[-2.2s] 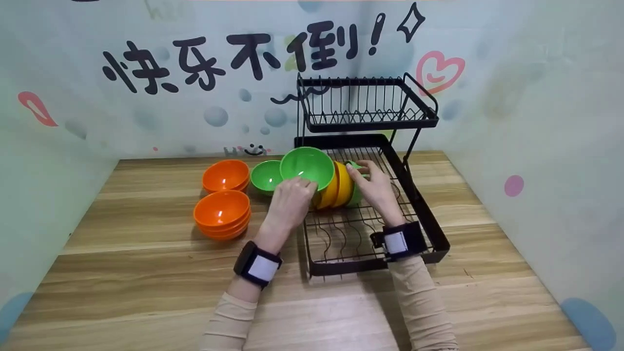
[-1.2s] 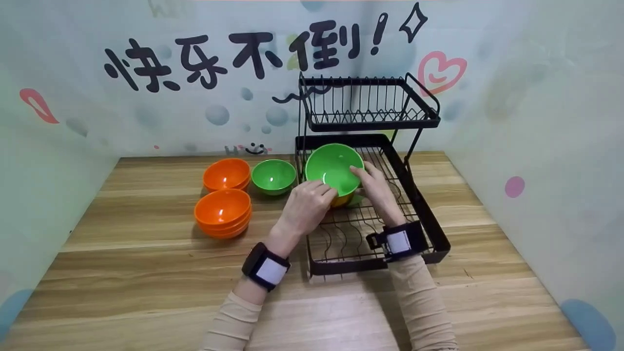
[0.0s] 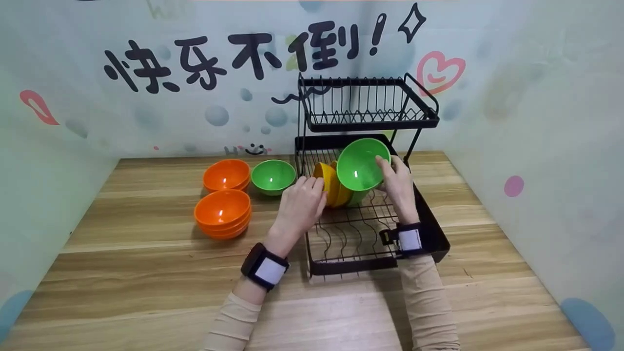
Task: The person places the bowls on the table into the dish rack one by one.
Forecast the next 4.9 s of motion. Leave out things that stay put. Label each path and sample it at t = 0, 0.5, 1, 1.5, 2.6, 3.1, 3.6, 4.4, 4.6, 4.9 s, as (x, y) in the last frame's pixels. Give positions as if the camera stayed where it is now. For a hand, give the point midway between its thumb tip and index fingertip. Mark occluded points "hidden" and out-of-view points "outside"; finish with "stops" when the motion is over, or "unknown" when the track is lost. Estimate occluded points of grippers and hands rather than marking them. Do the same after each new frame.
green plastic bowl: (364, 165) (381, 160) (392, 161) (393, 162) (387, 165) (380, 169) (379, 173) (374, 179) stops
left hand: (322, 181) (309, 190) (306, 195) (304, 199) stops
right hand: (376, 150) (395, 146) (404, 147) (402, 149) (391, 149) (382, 153) (381, 156) (375, 161) stops

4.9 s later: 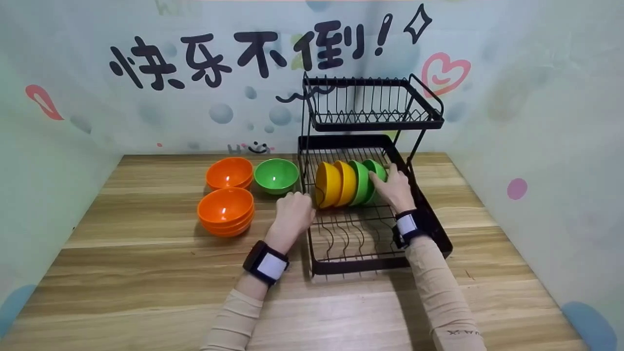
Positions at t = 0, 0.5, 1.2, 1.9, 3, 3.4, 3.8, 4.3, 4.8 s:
green plastic bowl: (277, 175) (277, 175) (277, 174) (278, 180) (280, 189) (281, 184) (295, 175) (316, 171) (329, 175)
left hand: (307, 200) (307, 195) (290, 179) (285, 190) (285, 194) (286, 192) (294, 187) (315, 184) (324, 189)
right hand: (376, 162) (377, 159) (365, 155) (354, 159) (346, 164) (345, 164) (345, 163) (346, 161) (353, 158)

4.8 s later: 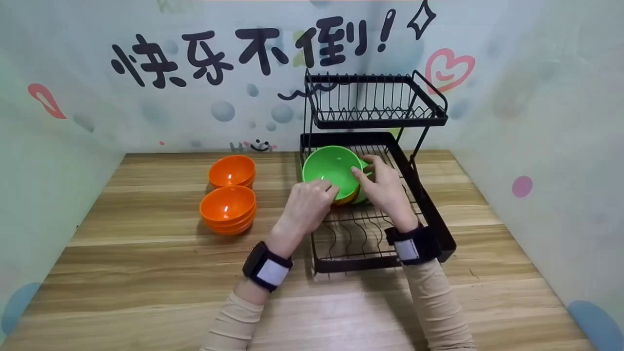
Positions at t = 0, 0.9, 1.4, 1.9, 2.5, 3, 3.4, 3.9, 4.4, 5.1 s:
green plastic bowl: (331, 173) (344, 174) (346, 173) (359, 169) (390, 157) (410, 157) (410, 160) (406, 163) (404, 168) (395, 173)
left hand: (327, 187) (338, 191) (340, 190) (332, 186) (313, 198) (308, 204) stops
right hand: (356, 156) (356, 155) (358, 152) (371, 148) (405, 139) (420, 140) (416, 144) (411, 146) (406, 151) (396, 156)

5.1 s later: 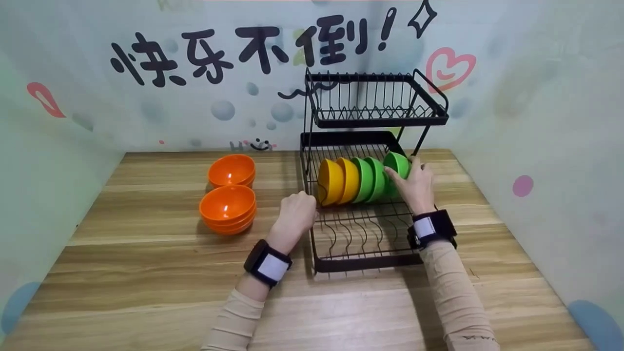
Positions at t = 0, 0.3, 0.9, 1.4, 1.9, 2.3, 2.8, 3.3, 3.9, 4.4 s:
left hand: (308, 203) (308, 204) (308, 204) (308, 204) (307, 205) (308, 204) (308, 204) (305, 200) (260, 188) (253, 194)
right hand: (396, 156) (394, 157) (392, 158) (391, 158) (390, 158) (389, 157) (389, 156) (391, 156) (388, 152) (379, 151)

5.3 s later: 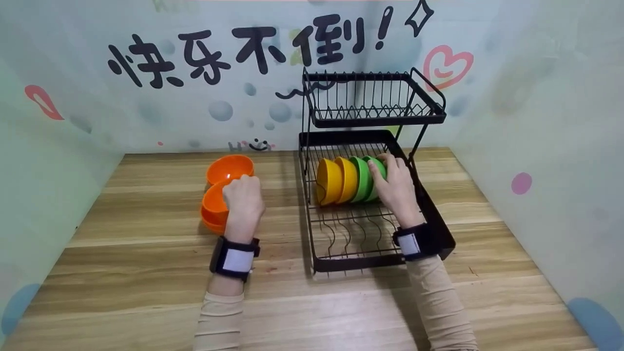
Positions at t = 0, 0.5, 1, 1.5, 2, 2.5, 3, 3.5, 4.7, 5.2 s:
orange plastic bowl: (226, 196) (257, 167) (295, 164) (325, 171) (334, 174) (337, 174) (349, 178) (346, 198) (339, 226) (339, 226)
left hand: (251, 187) (272, 176) (305, 182) (329, 193) (339, 197) (341, 198) (326, 194) (309, 203) (306, 207) (275, 196)
right hand: (372, 152) (370, 153) (361, 152) (349, 156) (346, 159) (349, 156) (356, 156) (347, 174) (337, 203) (336, 203)

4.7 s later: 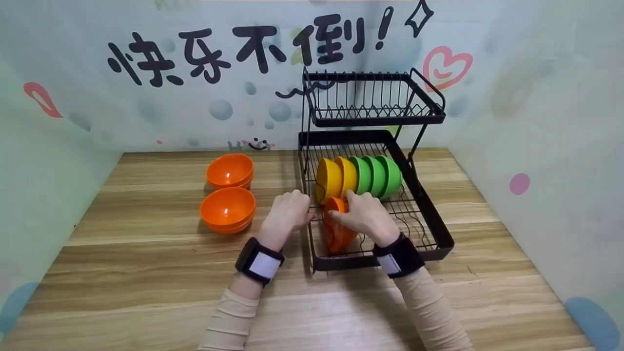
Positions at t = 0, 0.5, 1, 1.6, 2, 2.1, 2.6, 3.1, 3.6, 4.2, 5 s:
orange plastic bowl: (228, 208) (228, 208) (225, 207) (225, 208) (224, 204) (226, 198) (250, 167) (298, 159) (332, 164) (339, 166) (350, 168)
left hand: (306, 206) (275, 195) (247, 197) (247, 195) (248, 191) (249, 189) (262, 178) (299, 180) (330, 187) (334, 188) (318, 195)
right hand: (337, 202) (336, 202) (336, 195) (342, 182) (345, 178) (346, 176) (349, 169) (347, 159) (348, 156) (351, 154) (362, 151)

